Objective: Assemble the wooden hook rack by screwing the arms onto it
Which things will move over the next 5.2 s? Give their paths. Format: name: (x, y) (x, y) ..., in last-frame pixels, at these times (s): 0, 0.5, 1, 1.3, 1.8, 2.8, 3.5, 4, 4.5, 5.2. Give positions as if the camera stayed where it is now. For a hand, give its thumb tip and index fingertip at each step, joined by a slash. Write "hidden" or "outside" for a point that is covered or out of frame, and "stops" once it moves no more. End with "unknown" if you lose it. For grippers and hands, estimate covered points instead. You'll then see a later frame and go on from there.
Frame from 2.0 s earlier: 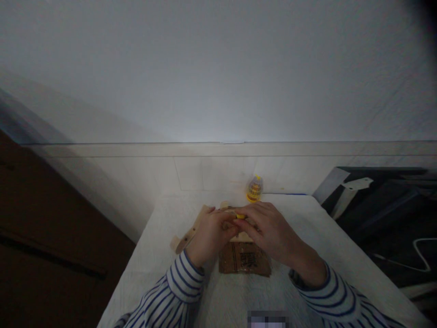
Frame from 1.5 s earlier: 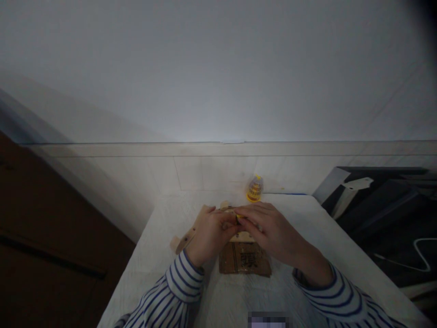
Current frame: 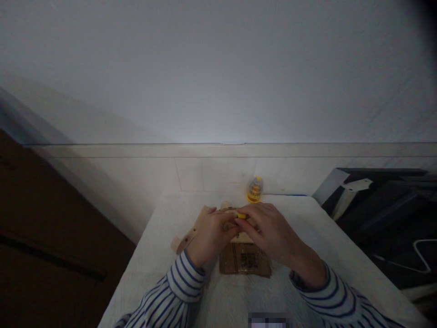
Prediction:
right hand: (238, 221)/(236, 218) (239, 220)/(231, 216) (240, 220)/(233, 218) (239, 220)/(235, 220) (239, 219)/(235, 217) (240, 219)/(232, 216) (239, 221)/(237, 219) (239, 218)/(239, 218) (239, 219)/(235, 208) (241, 219)/(233, 215)

